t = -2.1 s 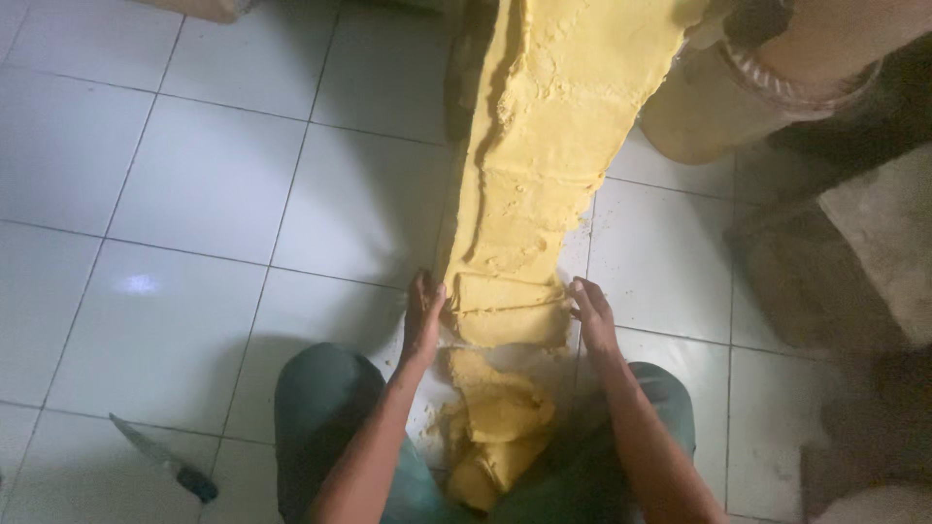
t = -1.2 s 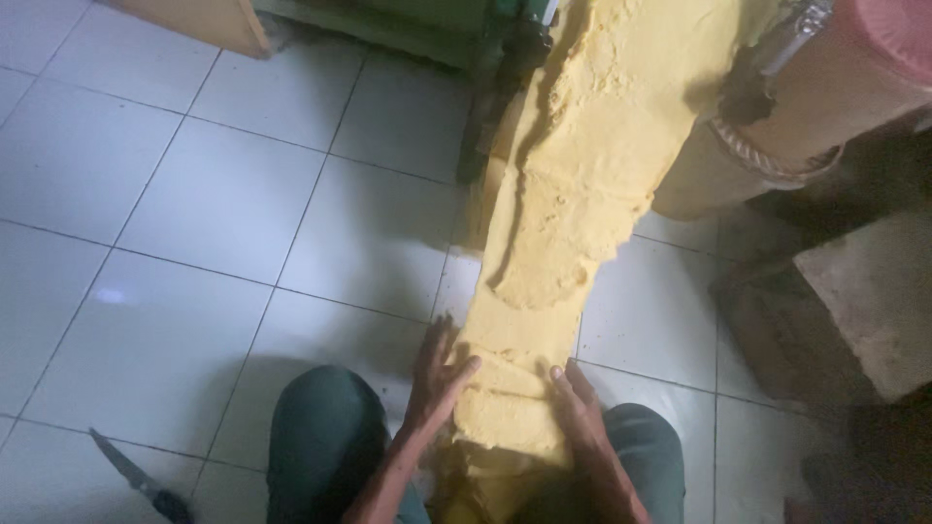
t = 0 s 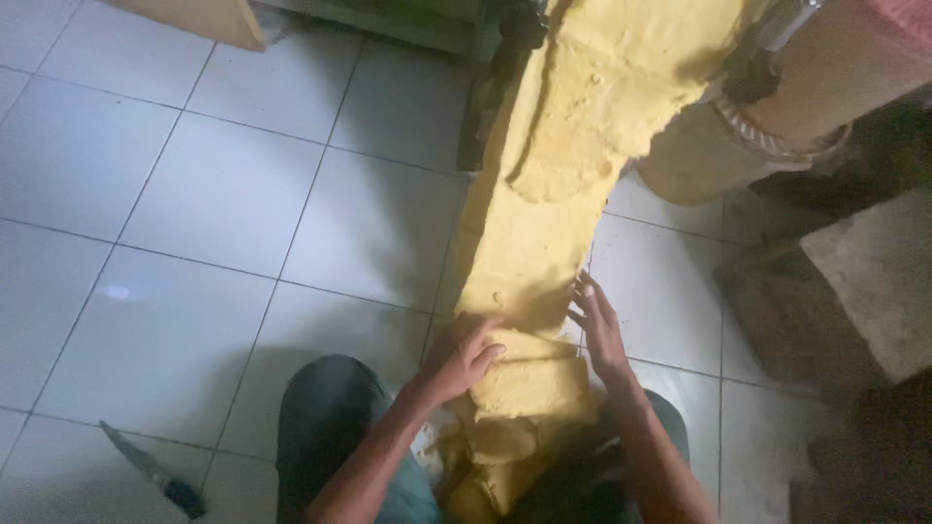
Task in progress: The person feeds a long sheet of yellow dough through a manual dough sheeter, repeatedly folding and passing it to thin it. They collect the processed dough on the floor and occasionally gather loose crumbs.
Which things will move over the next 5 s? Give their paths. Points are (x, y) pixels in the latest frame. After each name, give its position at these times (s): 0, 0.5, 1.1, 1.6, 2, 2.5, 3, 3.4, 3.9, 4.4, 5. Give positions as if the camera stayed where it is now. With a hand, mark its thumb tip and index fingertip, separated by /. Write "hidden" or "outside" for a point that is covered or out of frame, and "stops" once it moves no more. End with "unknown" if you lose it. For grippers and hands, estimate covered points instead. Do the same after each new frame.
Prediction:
long yellow dough sheet: (556, 211) (548, 260) (536, 242) (530, 269) (516, 285) (555, 50) stops
torn piece of yellow dough: (498, 463) (498, 463) (498, 463) (487, 459) (476, 470) (518, 442) (532, 429) (531, 426) (515, 369) (544, 362) (567, 333)
left hand: (499, 350)/(499, 321) (500, 403)/(488, 375) (524, 282)/(508, 262) (523, 294)/(514, 271) (474, 312)/(462, 287) (518, 477)/(485, 429) (518, 474)/(496, 425) (521, 483)/(516, 450) (497, 395)/(485, 378) (510, 442)/(476, 383) (516, 444)/(531, 394)
right hand: (580, 285)/(585, 267) (525, 415)/(536, 378) (544, 311)/(556, 269) (500, 426)/(502, 390) (468, 445)/(472, 403) (552, 399)/(543, 354) (588, 376)/(558, 323) (601, 363)/(557, 300) (561, 286)/(567, 252) (609, 308)/(604, 243) (638, 125)/(660, 80)

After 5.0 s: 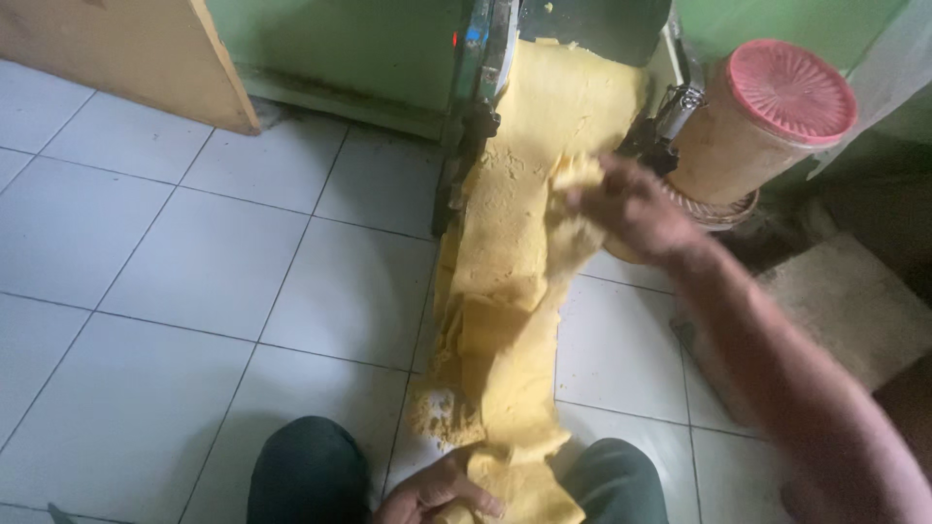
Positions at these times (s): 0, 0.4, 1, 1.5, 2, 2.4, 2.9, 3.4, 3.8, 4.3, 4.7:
long yellow dough sheet: (510, 211) (510, 211) (510, 211) (510, 211) (510, 211) (510, 211) (510, 211) (510, 211) (523, 306) (523, 293) (479, 248)
torn piece of yellow dough: (527, 364) (533, 255) (523, 248) (522, 257) (523, 254) (520, 254) (526, 250) (519, 255) (493, 257) (487, 231) (538, 240)
left hand: (495, 497)/(508, 447) (504, 382)/(522, 320) (508, 360)/(524, 291) (503, 401)/(521, 328) (502, 387)/(523, 317) (492, 377)/(507, 315) (511, 349)/(518, 325) (458, 286)/(501, 259) (433, 272)/(484, 256) (401, 230)/(477, 221) (486, 259)/(569, 274)
right hand: (578, 196)/(593, 162) (582, 55)/(577, 51) (528, 107)/(582, 36) (555, 44)/(588, 52) (569, 114)/(579, 48) (575, 51)/(595, 31) (595, 42)/(612, 59) unknown

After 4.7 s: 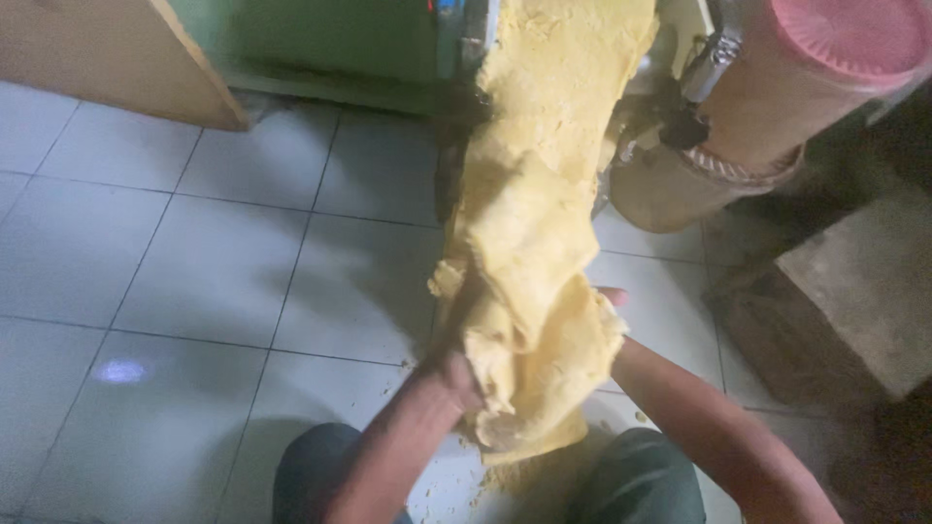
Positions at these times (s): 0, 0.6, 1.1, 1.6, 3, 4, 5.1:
long yellow dough sheet: (473, 240) (429, 256) (429, 256) (429, 256) (429, 256) (539, 218) (542, 218)
torn piece of yellow dough: (536, 233) (581, 235) (558, 213) (550, 186) (572, 182) (559, 173) (579, 168)
left hand: (483, 252)/(581, 257) (536, 328)/(611, 351) (483, 291)/(578, 295) (482, 245)/(549, 254) (521, 228)/(595, 230) (511, 248)/(536, 254) (546, 380)/(547, 358)
right hand: (530, 304)/(511, 278) (574, 241)/(556, 222) (580, 139)/(564, 122) (602, 93)/(570, 77) outside (671, 165)/(663, 153) (591, 274)/(593, 256)

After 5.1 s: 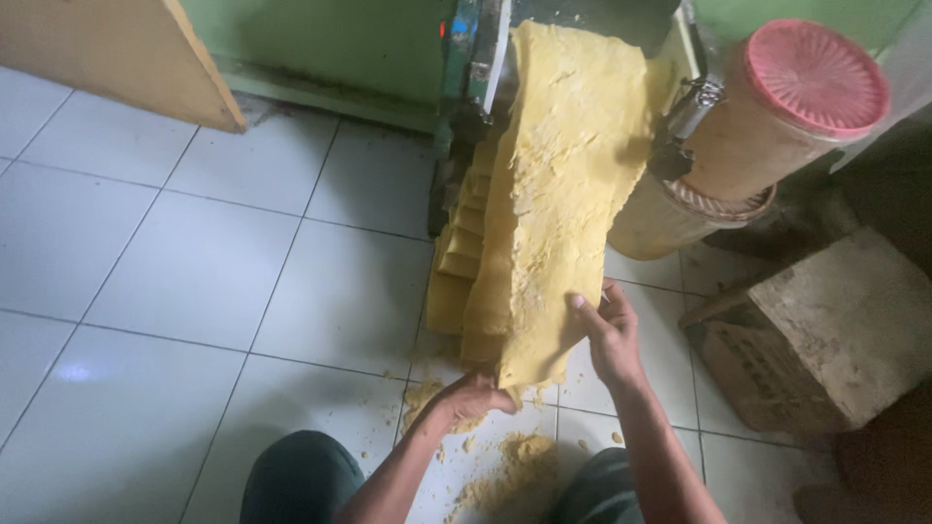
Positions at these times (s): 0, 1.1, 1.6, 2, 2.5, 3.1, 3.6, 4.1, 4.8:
long yellow dough sheet: (532, 240) (532, 247) (528, 253) (520, 266) (504, 267) (504, 267) (491, 265) (498, 275) (493, 337)
torn piece of yellow dough: (568, 196) (551, 217) (545, 227) (536, 240) (520, 231) (520, 231) (498, 223) (503, 249) hidden
left hand: (525, 399)/(527, 378) (478, 342)/(466, 341) (480, 369)/(471, 376) (461, 382)/(445, 369) (391, 364)/(361, 339) (425, 395)/(426, 380) (472, 380)/(455, 368) (507, 346)/(492, 335) (224, 474)/(180, 461)
right hand: (575, 297)/(577, 281) (521, 357)/(524, 342) (507, 409)/(501, 380) (503, 420)/(496, 397) (561, 424)/(590, 411) (616, 430)/(647, 421) (548, 313)/(552, 295) (528, 331)/(529, 301) (529, 490)/(574, 500)

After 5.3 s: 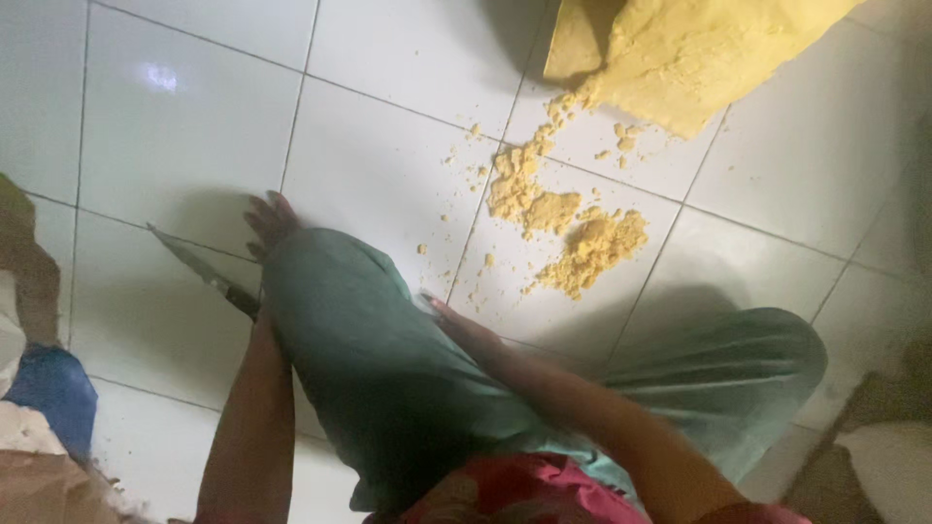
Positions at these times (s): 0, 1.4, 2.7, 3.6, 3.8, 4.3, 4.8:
long yellow dough sheet: (684, 55) (684, 55) (684, 55) outside outside outside outside
heap of yellow dough crumbs: (568, 226) (583, 221) (542, 217) (566, 193) (583, 212) hidden hidden
left hand: (309, 215)/(268, 186) (589, 97)/(597, 64) (533, 221)/(512, 181) outside outside outside outside
right hand: (456, 336)/(422, 311) (598, 116)/(623, 83) (533, 238)/(525, 168) (543, 197)/(540, 179) (597, 184)/(575, 186) unknown

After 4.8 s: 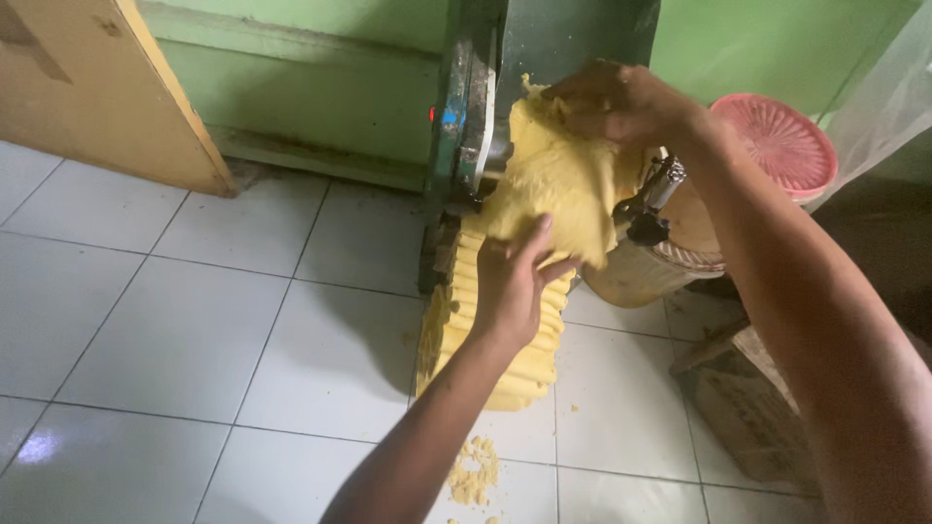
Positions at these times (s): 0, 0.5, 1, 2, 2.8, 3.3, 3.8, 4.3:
long yellow dough sheet: (536, 233) (514, 284) (509, 297) (507, 301) (508, 307) (508, 307) (500, 310) (508, 311)
left hand: (544, 216)/(550, 208) (585, 38)/(588, 8) (547, 78)/(557, 74) (537, 97)/(547, 94) (377, 293)/(377, 278) (428, 286)/(426, 269) (505, 189)/(457, 156) (469, 177)/(450, 191)
right hand: (561, 126)/(546, 102) (611, 61)/(604, 7) (575, 82)/(571, 77) (580, 98)/(573, 100) (649, 328)/(629, 333) (572, 314)/(576, 301) (500, 292)/(511, 257) (533, 252)/(536, 238)

